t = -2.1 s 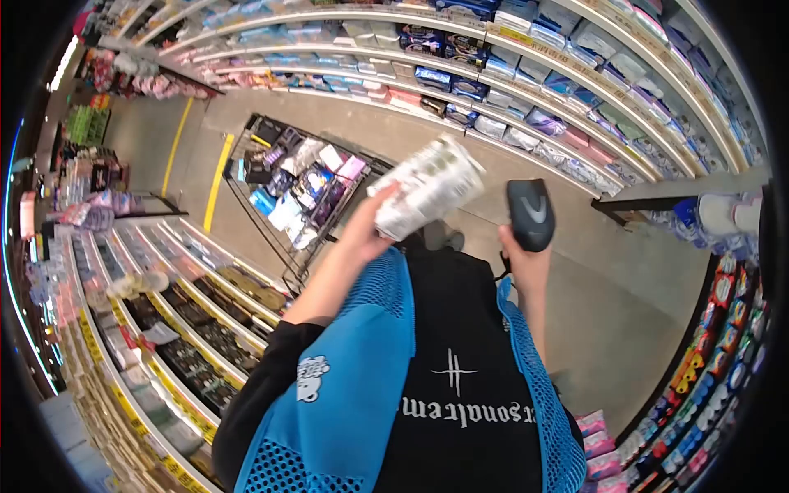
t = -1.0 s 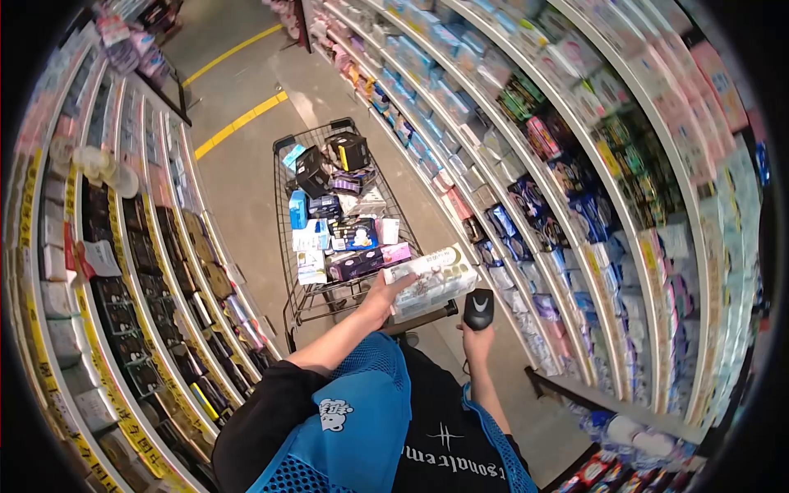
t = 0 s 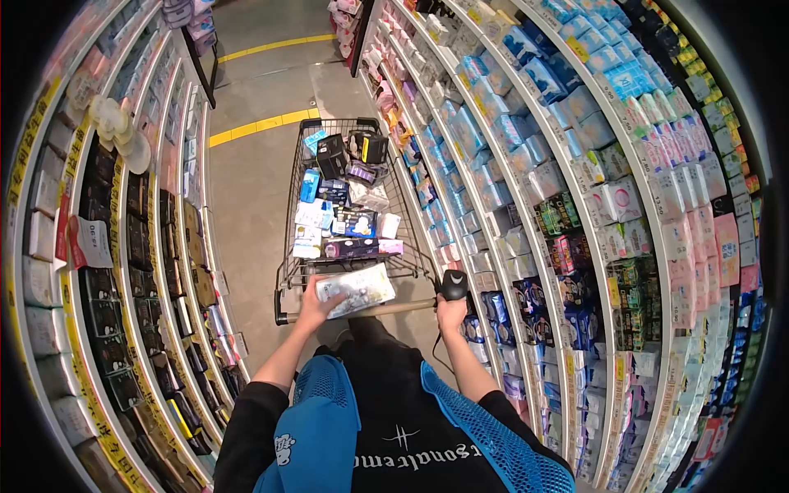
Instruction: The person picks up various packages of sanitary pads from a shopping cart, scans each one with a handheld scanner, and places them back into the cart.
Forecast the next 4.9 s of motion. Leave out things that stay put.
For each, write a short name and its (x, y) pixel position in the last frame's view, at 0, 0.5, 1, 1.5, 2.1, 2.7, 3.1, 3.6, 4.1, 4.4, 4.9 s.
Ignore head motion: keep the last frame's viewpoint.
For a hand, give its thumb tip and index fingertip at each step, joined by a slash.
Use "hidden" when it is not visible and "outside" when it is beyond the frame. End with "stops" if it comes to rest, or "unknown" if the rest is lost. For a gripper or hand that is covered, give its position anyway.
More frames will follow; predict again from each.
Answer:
white sanitary pad pack: (355, 290) (345, 210) (326, 145) (310, 105) (304, 75) (309, 50) (369, 17) outside hidden hidden hidden
black handheld barcode scanner: (454, 285) (437, 212) (411, 152) (394, 114) (377, 75) (373, 54) (384, 62) (368, 149) (350, 143) (363, 142) (380, 95)
wire shopping cart: (348, 210) (331, 167) (320, 130) (311, 99) (305, 76) (308, 57) (307, 39) stops
dark blue 420 sanitary pad pack: (355, 223) (355, 223) (355, 223) (355, 223) (355, 223) (355, 223) (355, 223) (355, 223) (355, 223) (355, 223) (314, 43)
left hand: (344, 297)/(328, 282) (335, 219)/(318, 205) (320, 150)/(302, 143) (301, 111)/(287, 104) (293, 77)/(283, 74) (299, 45)/(290, 49) (357, 12)/(354, 14) outside (440, 17)/(446, 12) (396, 14)/(397, 9) (310, 50)/(307, 44)
right hand: (438, 295)/(447, 296) (426, 223)/(434, 221) (402, 161)/(411, 161) (385, 120)/(390, 122) (365, 80)/(371, 83) (364, 58)/(373, 59) (376, 64)/(389, 67) (355, 145)/(360, 155) (351, 132)/(354, 143) (354, 134)/(360, 144) (366, 96)/(370, 103)

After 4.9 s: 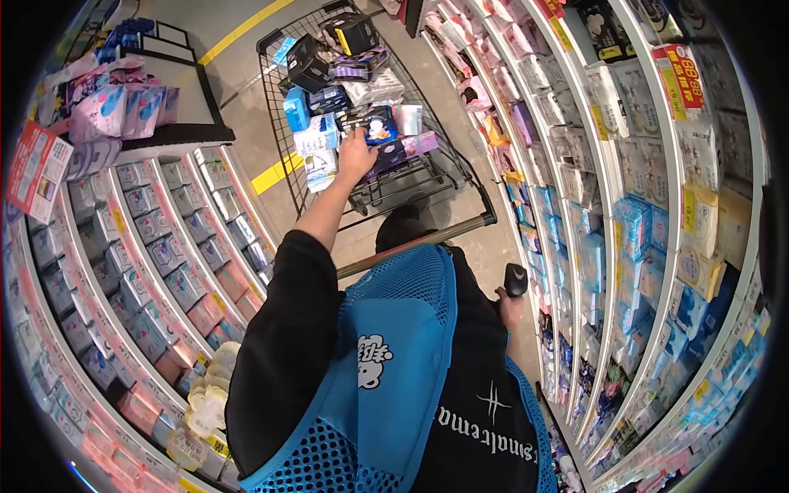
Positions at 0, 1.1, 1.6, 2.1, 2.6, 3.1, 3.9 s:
black handheld barcode scanner: (515, 280) (492, 322) (494, 314) (545, 291) (596, 320) (602, 359) (597, 376)
dark blue 420 sanitary pad pack: (375, 126) (387, 124) (415, 123) (517, 250) (555, 320) (582, 341) (573, 357)
left hand: (375, 149)/(364, 133) (385, 142)/(376, 112) (411, 127)/(394, 106) (500, 254)/(510, 231) (554, 320)/(559, 314) (597, 322)/(597, 306) (588, 338)/(579, 337)
right hand: (499, 288)/(503, 293) (476, 324)/(484, 331) (480, 317)/(489, 323) (526, 295)/(524, 293) (583, 324)/(582, 307) (587, 362)/(597, 345) (586, 374)/(584, 368)

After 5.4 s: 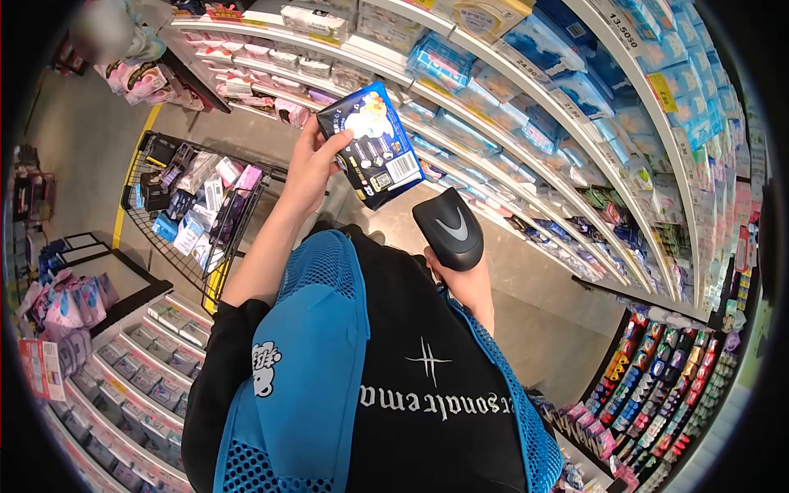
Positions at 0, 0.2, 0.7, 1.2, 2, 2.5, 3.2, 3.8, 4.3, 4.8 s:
black handheld barcode scanner: (449, 228) (450, 229) (449, 233) (459, 234) (500, 224) (514, 233) (494, 219) (471, 212) (446, 194) (416, 178)
dark blue 420 sanitary pad pack: (370, 144) (371, 145) (372, 146) (371, 150) (417, 178) (430, 216) (418, 211) (400, 220) (376, 218) (353, 208)
left hand: (349, 132)/(344, 116) (350, 134)/(347, 118) (350, 132)/(345, 117) (347, 137)/(345, 124) (383, 197)/(384, 152) (402, 219)/(418, 204) (358, 165)/(383, 184) (385, 193)/(385, 200) (365, 211)/(367, 212) (334, 203)/(330, 195)
right hand: (428, 257)/(430, 249) (428, 256)/(432, 247) (428, 263)/(432, 255) (433, 259)/(439, 248) (465, 230)/(472, 214) (485, 243)/(497, 213) (451, 235)/(473, 208) (434, 231)/(459, 205) (412, 218)/(434, 188) (379, 209)/(397, 187)

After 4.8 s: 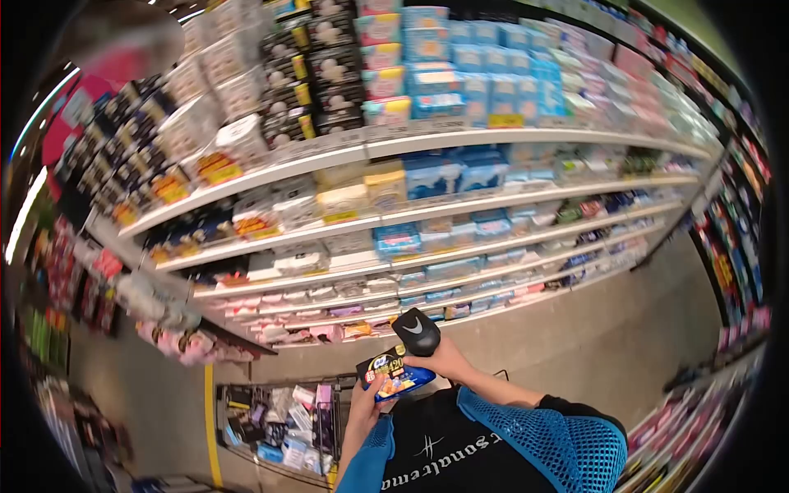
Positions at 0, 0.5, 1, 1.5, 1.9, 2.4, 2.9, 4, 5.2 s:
black handheld barcode scanner: (417, 332) (455, 338) (487, 348) (549, 373) (581, 398) (609, 408) (620, 402) (642, 329) (679, 285)
wire shopping cart: (284, 425) (284, 425) (287, 416) (295, 427) (310, 432) (321, 428) (322, 427) (386, 398) (487, 383)
dark blue 420 sanitary pad pack: (394, 372) (414, 365) (436, 368) (499, 393) (544, 417) (576, 418) (591, 408) (615, 328) (664, 290)
left hand: (381, 376)/(378, 374) (389, 360)/(394, 352) (379, 389)/(353, 371) (371, 417)/(362, 417) (383, 426)/(373, 426) (386, 426)/(374, 428) (383, 429)/(375, 429) (444, 413)/(425, 410) (527, 385)/(511, 385)
right hand: (406, 363)/(410, 344) (431, 367)/(445, 338) (458, 368)/(474, 345) (524, 393)/(532, 372) (559, 418)/(568, 400) (589, 421)/(596, 408) (602, 414)/(609, 401) (629, 333)/(632, 327) (674, 292)/(672, 284)

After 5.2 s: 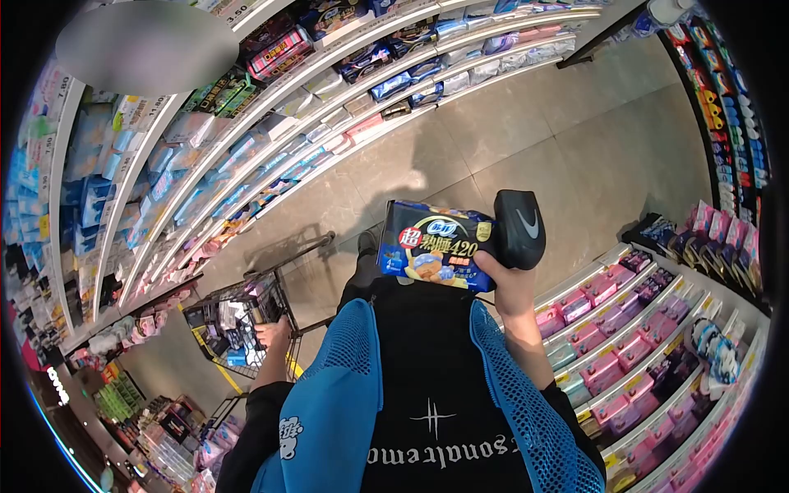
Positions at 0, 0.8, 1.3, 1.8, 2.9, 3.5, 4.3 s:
black handheld barcode scanner: (519, 228) (562, 176) (510, 126) (521, 90) (522, 84) (524, 104) (549, 148)
wire shopping cart: (240, 327) (263, 304) (221, 238) stops
dark blue 420 sanitary pad pack: (438, 246) (487, 196) (444, 160) (352, 0) (340, 5) (347, 0) hidden
left hand: (284, 320)/(258, 328) (320, 288)/(302, 288) (429, 172)/(434, 138) (351, 22)/(323, 6) (336, 19)/(321, 8) (353, 12)/outside (406, 268)/(395, 261)
right hand: (474, 258)/(494, 218) (525, 205)/(535, 167) (471, 167)/(483, 131) (485, 118)/(494, 95) (493, 115)/(496, 96) (496, 135)/(497, 123) (536, 176)/(533, 163)

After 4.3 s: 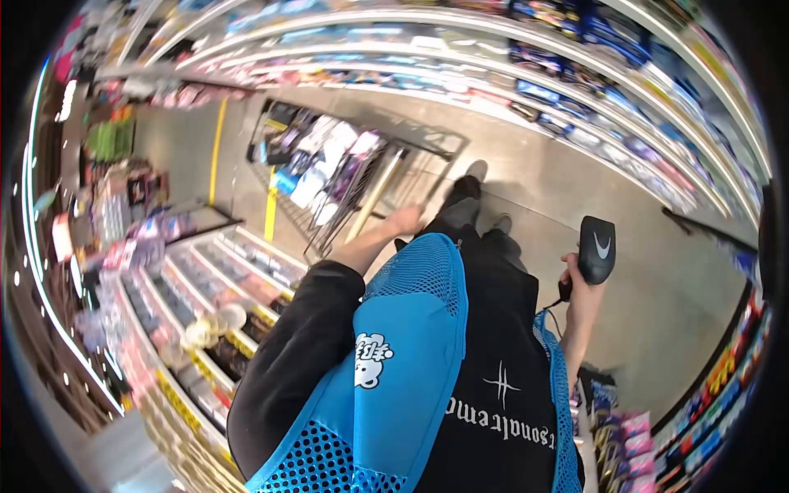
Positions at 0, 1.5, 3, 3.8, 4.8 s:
black handheld barcode scanner: (597, 249) (359, 151) (315, 182) (347, 167) (386, 151)
wire shopping cart: (323, 173) (280, 156) (271, 181) (297, 173) (330, 172)
black sanitary pad pack: hidden (256, 147) (321, 272) (401, 326) (541, 376)
left hand: (422, 223)/(419, 211) (268, 141)/(257, 155) (339, 298)/(328, 266) (435, 345)/(410, 324) (556, 370)/(534, 363)
right hand: (570, 256)/(577, 246) (356, 169)/(360, 169) (329, 185)/(330, 183) (365, 165)/(362, 162) (400, 147)/(402, 144)

